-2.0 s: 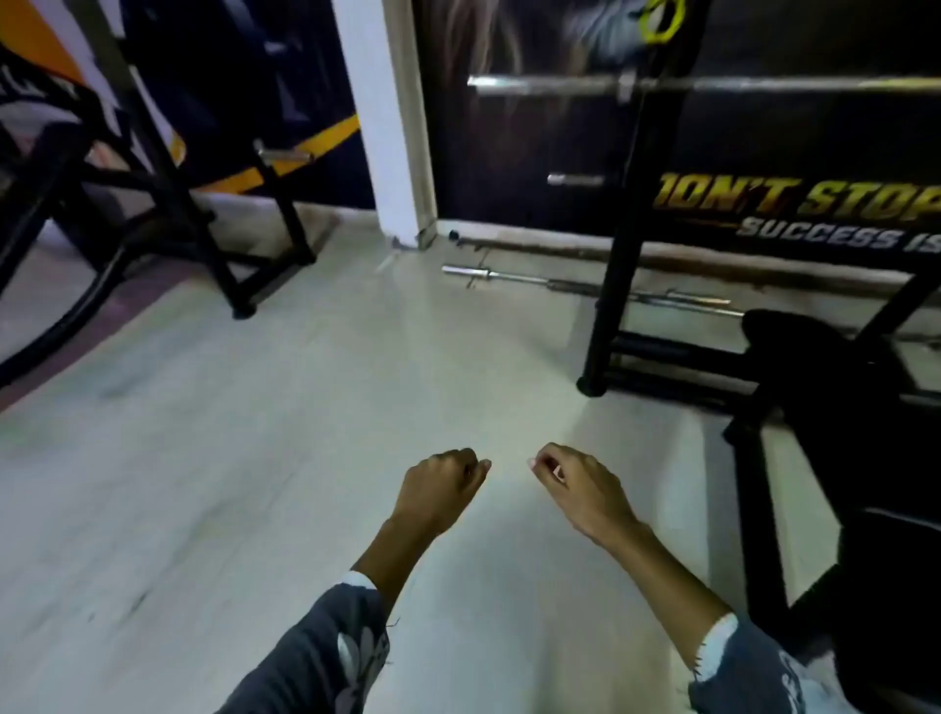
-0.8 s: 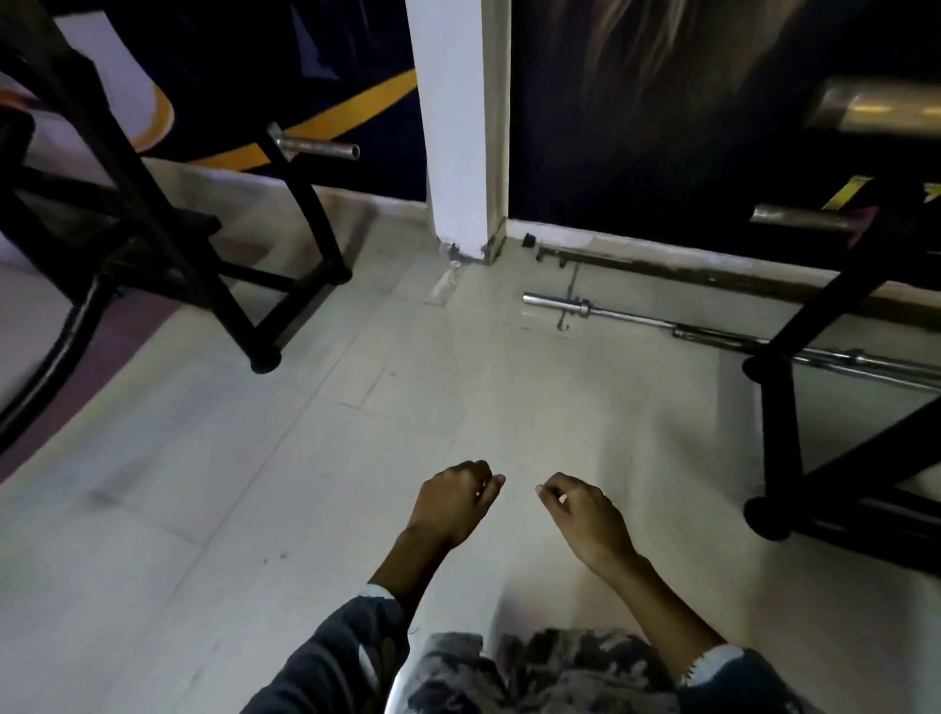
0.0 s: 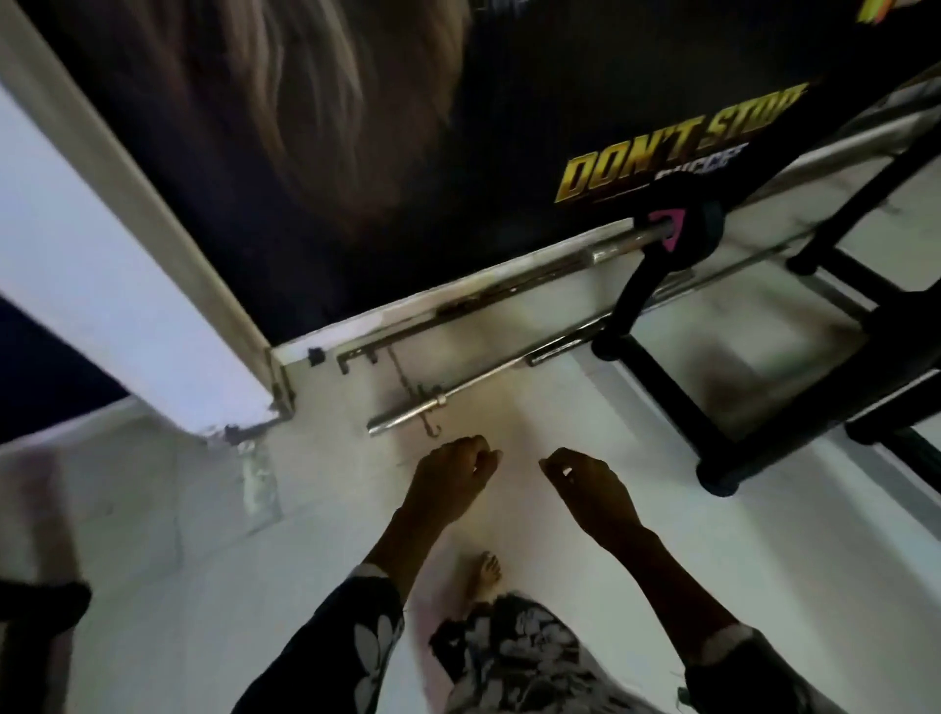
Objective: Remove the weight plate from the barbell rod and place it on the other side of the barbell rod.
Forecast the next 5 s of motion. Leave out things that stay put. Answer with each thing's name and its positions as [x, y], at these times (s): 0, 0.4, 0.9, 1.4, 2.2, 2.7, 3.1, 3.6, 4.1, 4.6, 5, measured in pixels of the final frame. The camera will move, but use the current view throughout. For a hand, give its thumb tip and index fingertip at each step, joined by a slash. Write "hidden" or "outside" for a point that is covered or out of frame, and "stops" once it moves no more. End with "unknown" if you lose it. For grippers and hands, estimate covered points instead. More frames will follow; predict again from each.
black weight plate with pink triangle: [678, 228] [678, 228] [678, 228] [672, 226] [626, 243] [548, 268] [587, 248] [918, 319] outside outside outside
left hand: [497, 446]/[484, 454] [523, 296]/[511, 308] [599, 206]/[595, 211] [652, 213]/[649, 199] [626, 214]/[622, 207] [546, 228]/[541, 225] [562, 158]/[556, 168] [923, 141]/[861, 181] outside outside outside
right hand: [539, 461]/[546, 477] [548, 304]/[549, 321] [637, 213]/[635, 221] [689, 224]/[719, 230] [645, 244]/[655, 246] [571, 262]/[579, 275] [623, 209]/[640, 232] outside outside outside outside

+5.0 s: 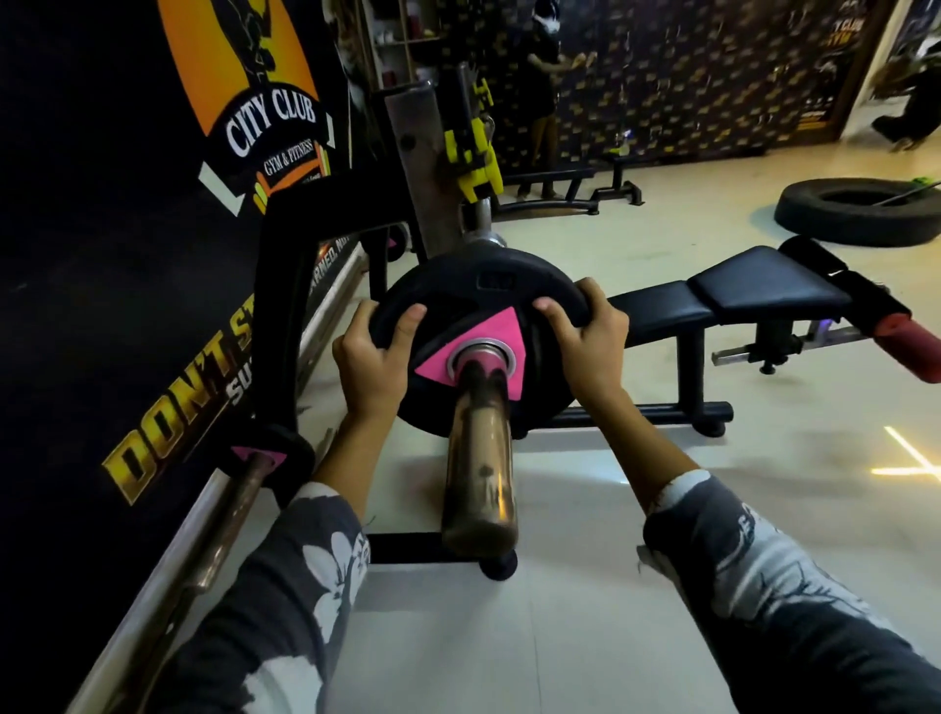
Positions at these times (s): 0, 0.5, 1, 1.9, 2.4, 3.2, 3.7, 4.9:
black weight plate with pink triangle: [482, 347] [494, 280] [493, 272] [488, 258] stops
black weight plate with pink triangle: [262, 456] [262, 456] [262, 456] [262, 456] [262, 456] [256, 450] [222, 504] outside
left hand: [410, 302]/[403, 313] [435, 223]/[424, 233] [433, 267]/[407, 239] outside outside [227, 443]/[222, 431] [185, 497]/[186, 492] [247, 662]/[231, 650]
right hand: [539, 293]/[557, 310] [529, 219]/[542, 239] [529, 250]/[563, 218] outside [123, 694]/[158, 675] [275, 445]/[286, 433] [255, 494]/[258, 474] [420, 707]/[449, 709]

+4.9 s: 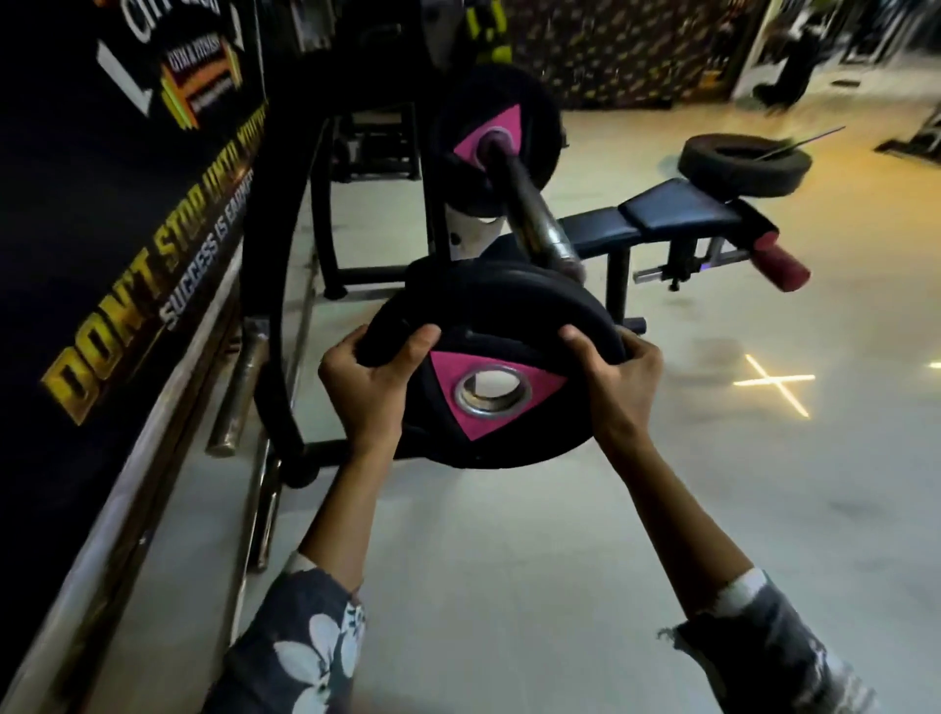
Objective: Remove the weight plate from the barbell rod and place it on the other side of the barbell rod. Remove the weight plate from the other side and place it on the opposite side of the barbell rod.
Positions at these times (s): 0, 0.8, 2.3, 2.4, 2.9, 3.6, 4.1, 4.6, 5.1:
black weight plate with pink triangle: [493, 371] [546, 219] [503, 140] [503, 140] [503, 140] hidden hidden hidden hidden
left hand: [438, 328]/[414, 336] [512, 163]/[479, 184] [500, 200]/[470, 167] [513, 228]/[482, 196] [567, 399]/[556, 385] [847, 479]/[820, 482] outside/[917, 385] outside outside
right hand: [561, 323]/[566, 340] [598, 176]/[595, 183] [551, 199]/[567, 169] [561, 229]/[575, 194] [603, 411]/[602, 402] [888, 489]/[884, 509] outside outside outside

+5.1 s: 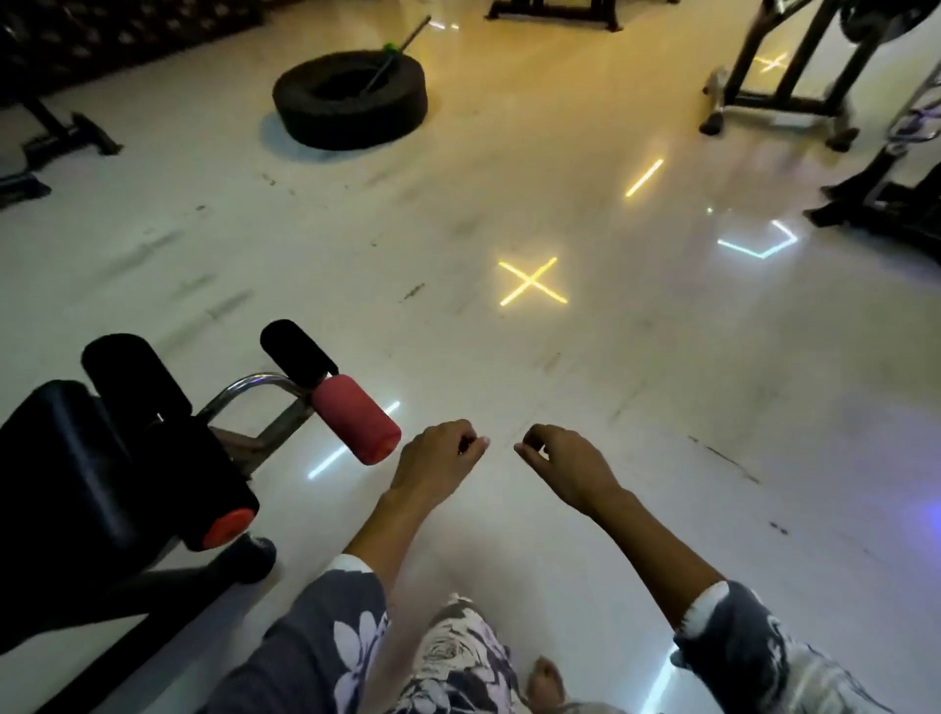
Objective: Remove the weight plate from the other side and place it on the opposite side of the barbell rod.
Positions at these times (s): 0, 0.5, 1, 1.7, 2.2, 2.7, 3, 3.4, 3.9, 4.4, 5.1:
left hand: [487, 435]/[474, 446] [384, 221]/[378, 235] [274, 142]/[273, 156] [9, 149]/[14, 163] outside outside outside outside outside outside outside
right hand: [517, 441]/[527, 450] [408, 210]/[417, 219] [287, 133]/[296, 142] [11, 134]/[27, 143] outside outside outside outside outside outside outside

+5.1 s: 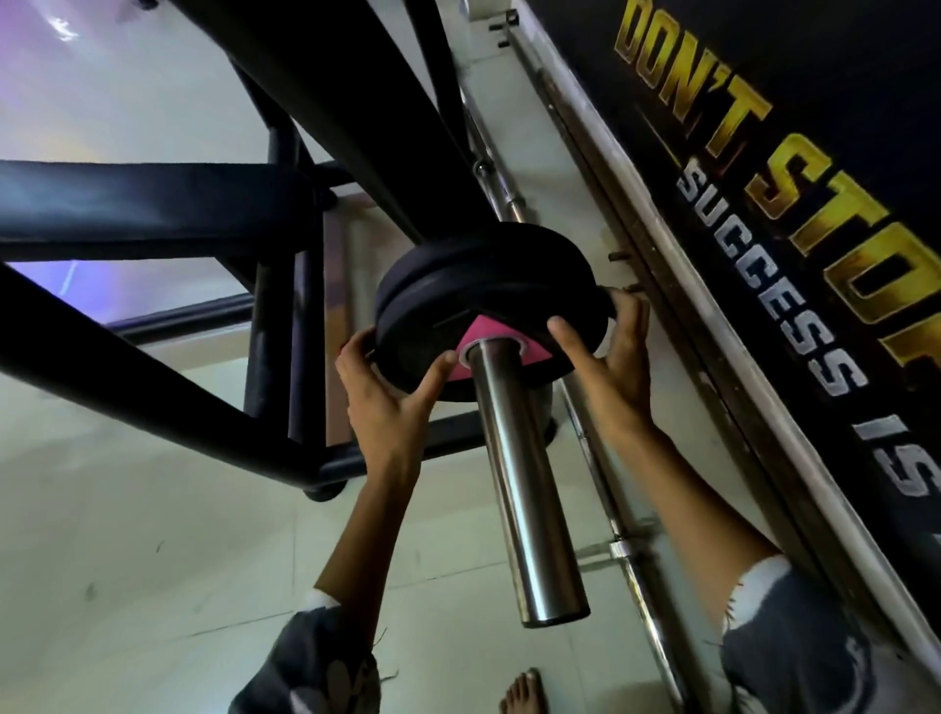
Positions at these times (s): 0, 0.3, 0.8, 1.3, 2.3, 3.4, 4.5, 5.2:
black weight plate with pink triangle: [490, 328] [496, 357] [577, 705] hidden hidden hidden hidden hidden
left hand: [455, 357]/[383, 324] [450, 357]/[426, 327] outside/[467, 711] unknown
right hand: [548, 321]/[589, 291] [557, 325]/[568, 302] outside/[708, 712] unknown

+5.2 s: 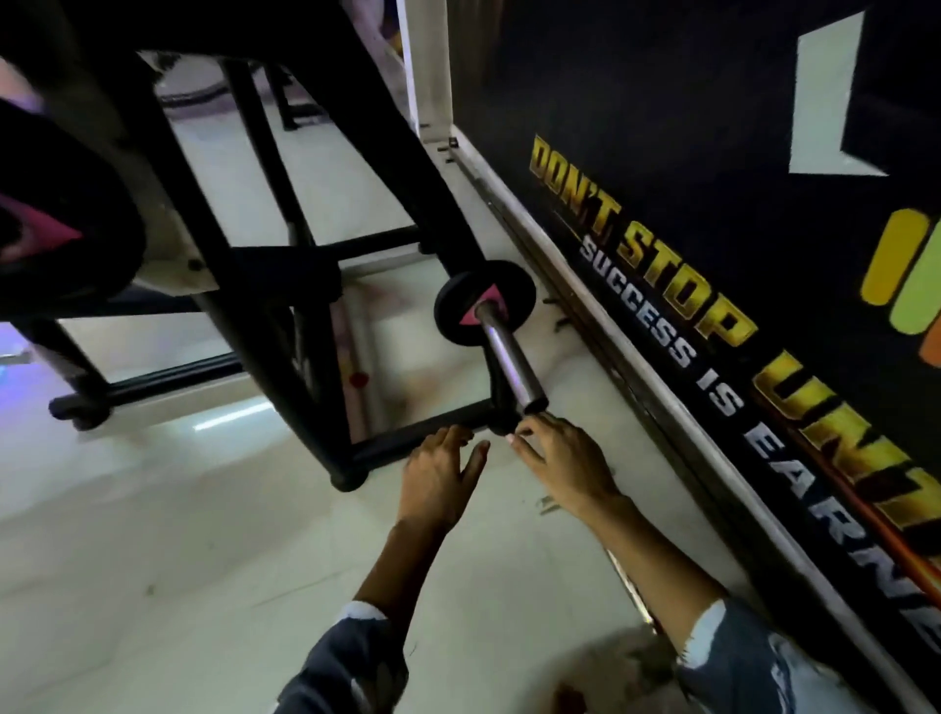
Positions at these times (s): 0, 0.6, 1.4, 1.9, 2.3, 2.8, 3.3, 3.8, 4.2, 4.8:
black weight plate with pink triangle: [485, 303] [485, 300] [540, 404] [567, 555] outside outside outside outside outside outside
left hand: [484, 439]/[470, 431] [468, 296]/[450, 285] [519, 395]/[501, 400] [495, 561]/[481, 555] outside outside outside outside outside outside
right hand: [511, 430]/[520, 429] [507, 289]/[520, 275] [571, 388]/[581, 380] [620, 511]/[638, 503] outside/[176, 705] unknown

